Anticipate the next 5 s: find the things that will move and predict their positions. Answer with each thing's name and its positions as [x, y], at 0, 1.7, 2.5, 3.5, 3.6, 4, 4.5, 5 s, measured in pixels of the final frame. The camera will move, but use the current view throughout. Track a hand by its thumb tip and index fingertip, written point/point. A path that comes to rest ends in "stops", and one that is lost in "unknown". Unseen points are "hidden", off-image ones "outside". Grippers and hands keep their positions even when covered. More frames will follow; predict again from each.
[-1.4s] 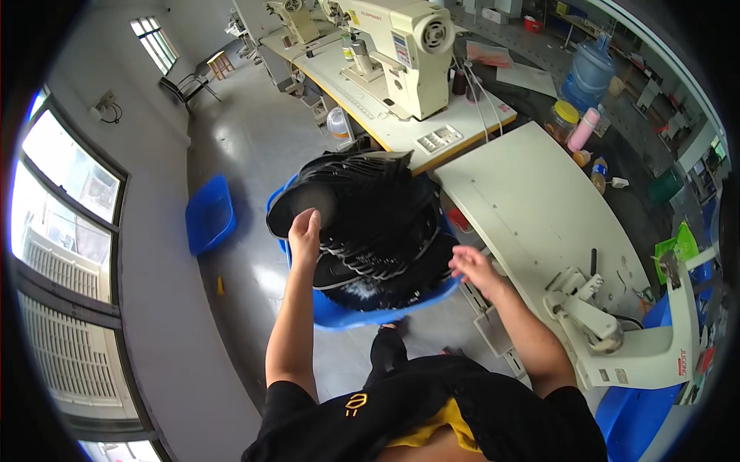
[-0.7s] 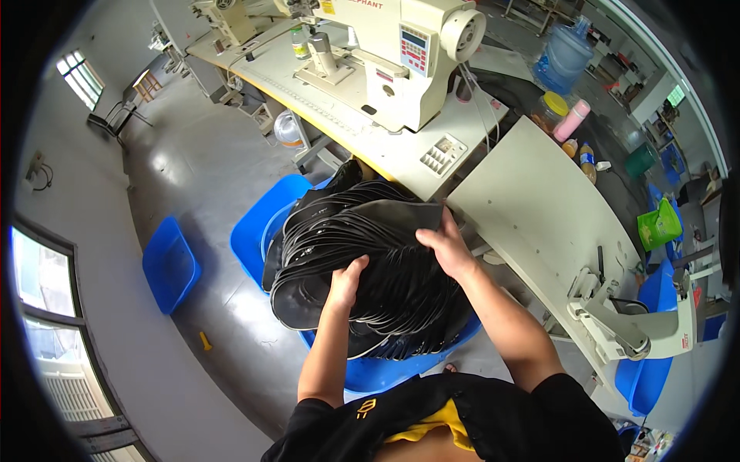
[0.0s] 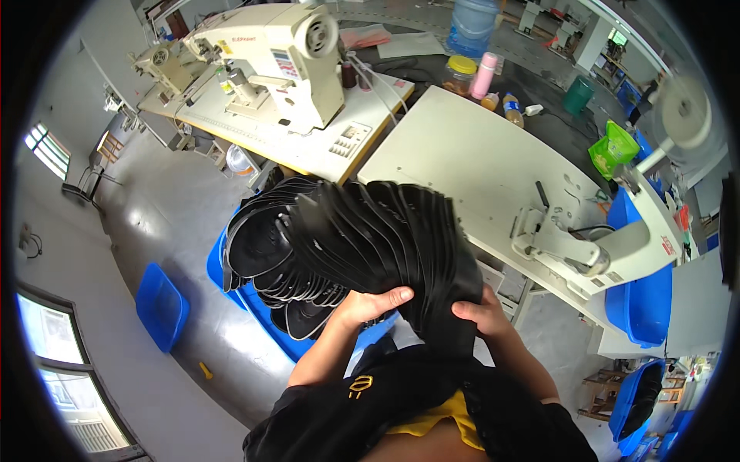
stack of black shoe uppers: [387, 248] [584, 248] [565, 249] [551, 232] stops
stack of black shoe uppers: [260, 237] [260, 237] [260, 237] [260, 237] [260, 237] [268, 226] [269, 221] [491, 282]
left hand: [411, 291]/[410, 261] [556, 217]/[562, 210] [545, 297]/[531, 260] [433, 226]/[407, 202] [325, 197]/[305, 206] [311, 183]/[289, 204] [277, 211]/[276, 203] [457, 289]/[479, 252]
right hand: [454, 308]/[444, 278] [576, 287]/[582, 274] [603, 230]/[593, 229] [602, 270]/[601, 262] [599, 299]/[594, 297] [547, 336]/[544, 338] [520, 347]/[520, 348] [571, 298]/[535, 257]

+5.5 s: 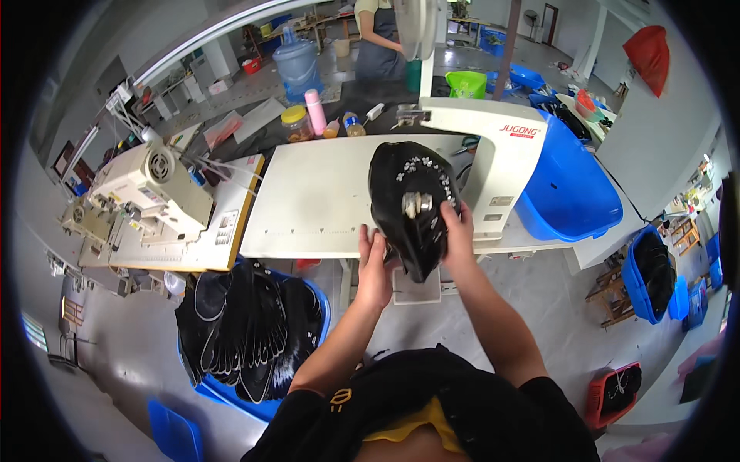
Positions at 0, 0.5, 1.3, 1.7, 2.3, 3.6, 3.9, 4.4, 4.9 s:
stack of black shoe uppers: [410, 202] [412, 188] [428, 191] [428, 191] [428, 191] [428, 191] hidden hidden hidden
stack of black shoe uppers: [220, 291] [220, 291] [220, 291] [226, 295] [223, 300] [333, 231] [412, 198] [410, 183] [405, 193]
machine swing arm with roller: [417, 204] [417, 204] [417, 204] [417, 204] [417, 204] [417, 204] [417, 204] [409, 209] [403, 149]
left hand: [386, 236]/[367, 227] [424, 240]/[389, 189] [210, 311]/[203, 308] [229, 296]/[220, 301] [241, 274]/[244, 285] [294, 335]/[323, 287] [380, 239]/[378, 220] [421, 234]/[389, 197] [410, 177]/[389, 155]
right hand: [445, 202]/[457, 197] [432, 188]/[447, 183] [456, 345]/[461, 347] [413, 317]/[420, 304] [443, 368]/[454, 357] [344, 250]/[357, 218] [418, 186]/[442, 163] [428, 199]/[446, 181] [415, 162]/[427, 148]

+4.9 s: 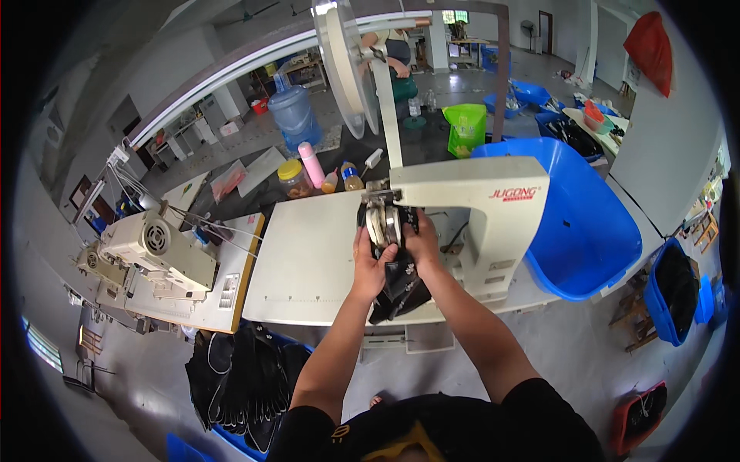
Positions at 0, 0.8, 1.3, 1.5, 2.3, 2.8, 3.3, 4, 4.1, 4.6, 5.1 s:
stack of black shoe uppers: [395, 266] [400, 253] [397, 252] [393, 254] [349, 218] stops
black shoe upper with white flowers: hidden hidden hidden hidden hidden [381, 253] [381, 225] [309, 189] [298, 223] [304, 243] [304, 243]
black shoe upper with white flowers: hidden hidden hidden hidden hidden hidden hidden hidden hidden [390, 259] [383, 246]
left hand: [395, 253]/[373, 229] [397, 259]/[398, 243] [398, 270]/[398, 256] [398, 273]/[394, 259] [371, 278]/[369, 258] [378, 251]/[372, 248] [366, 206]/[363, 205] [309, 202]/[305, 197] [306, 243]/[303, 238] [387, 296]/[390, 280] [379, 255]/[372, 249]
right hand: [406, 228]/[419, 211] [420, 243]/[425, 228] [418, 242]/[420, 236] [420, 234]/[424, 224] [410, 294]/[410, 270] [413, 257]/[422, 251] [420, 212]/[413, 203] [432, 262]/[432, 250] [427, 291]/[424, 277] [419, 287]/[419, 280] [419, 266]/[428, 254]

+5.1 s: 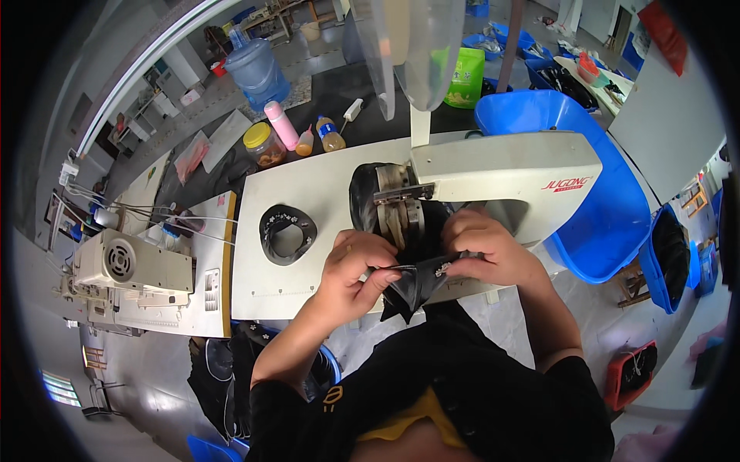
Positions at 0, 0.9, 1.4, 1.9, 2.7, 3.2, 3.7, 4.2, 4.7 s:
black shoe upper with white flowers: [419, 277] [288, 145] [284, 237] stops
black shoe upper with white flowers: hidden hidden hidden hidden [417, 279] [419, 274] [412, 242] [380, 199] [375, 168]
left hand: [399, 268]/[389, 262] [282, 139]/[286, 134] [290, 250]/[290, 244] [288, 256]/[289, 247] [406, 292]/[398, 288] [401, 271]/[393, 261] [387, 233]/[373, 218] [376, 161]/[372, 152] [377, 178]/[373, 175]
right hand: [450, 275]/[459, 257] [464, 166]/[455, 156] [443, 296]/[434, 275] [441, 301]/[439, 284] [437, 292]/[446, 281] [441, 271]/[453, 256] [452, 220]/[443, 213] [451, 159]/[442, 154] [400, 123]/[399, 126]

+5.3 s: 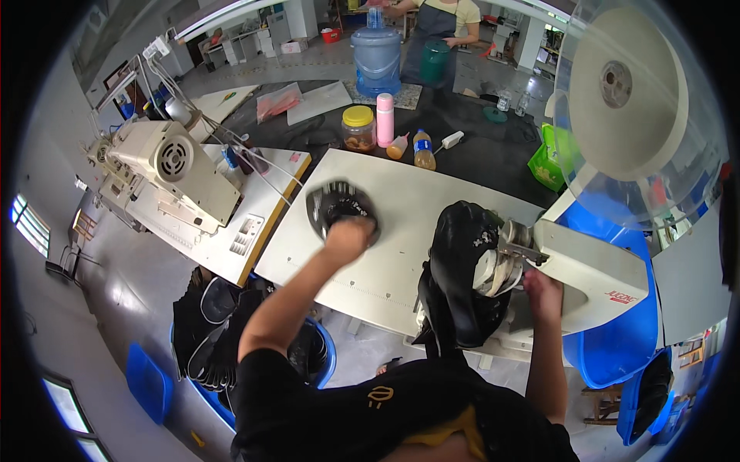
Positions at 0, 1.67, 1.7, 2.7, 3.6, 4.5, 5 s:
black shoe upper with white flowers: [343, 210] [388, 224] [388, 224] hidden hidden hidden hidden
black shoe upper with white flowers: hidden [476, 278] [476, 277] [348, 216] [342, 211] stops
black shoe upper with white flowers: hidden hidden hidden hidden [476, 318] [496, 286] [486, 221]
left hand: [373, 236]/[367, 232] [474, 241]/[469, 231] [475, 237]/[471, 227] [355, 254]/[356, 240] [449, 331]/[459, 325] [480, 265]/[467, 253] [492, 200]/[491, 194]
right hand: [543, 266]/[537, 264] [531, 268]/[530, 255] [531, 264]/[530, 250] [502, 328]/[509, 310] [487, 336]/[495, 328] [523, 272]/[515, 257] [533, 217]/[524, 213]

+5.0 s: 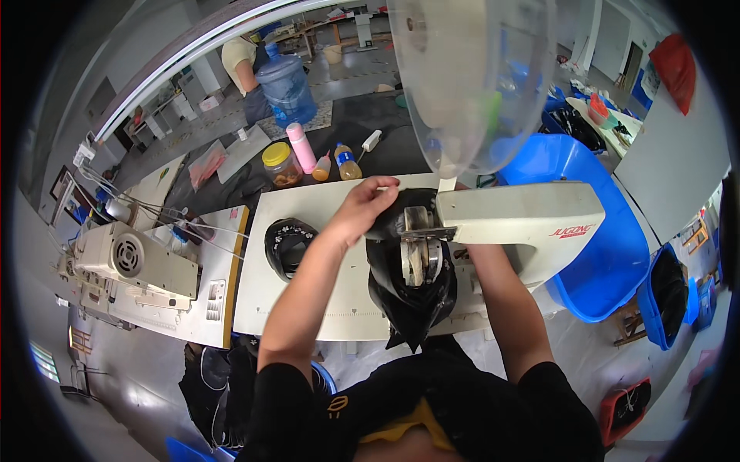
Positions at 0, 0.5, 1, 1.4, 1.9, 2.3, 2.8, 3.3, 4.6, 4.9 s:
black shoe upper with white flowers: [399, 214] [306, 224] [289, 247] [289, 247] [289, 247] [289, 247] [289, 247] [289, 247] hidden hidden
black shoe upper with white flowers: hidden hidden hidden [424, 304] [430, 307] [426, 284] [421, 258] [384, 192] [292, 247] [292, 247]
left hand: [396, 192]/[397, 186] [330, 256]/[324, 246] [333, 271]/[324, 255] [412, 322]/[417, 312] [409, 320]/[409, 311] [401, 271]/[393, 254] [392, 218]/[383, 207] [391, 181]/[386, 175] [397, 309]/[399, 294] [410, 322]/[411, 315]
right hand: [448, 189]/[438, 189] [451, 203]/[444, 196] [449, 313]/[441, 291] [449, 312]/[445, 308] [452, 311]/[457, 296] [460, 258]/[455, 251] [459, 223]/[450, 210] [434, 163]/[428, 158] [442, 308]/[435, 296] [444, 315]/[441, 310]

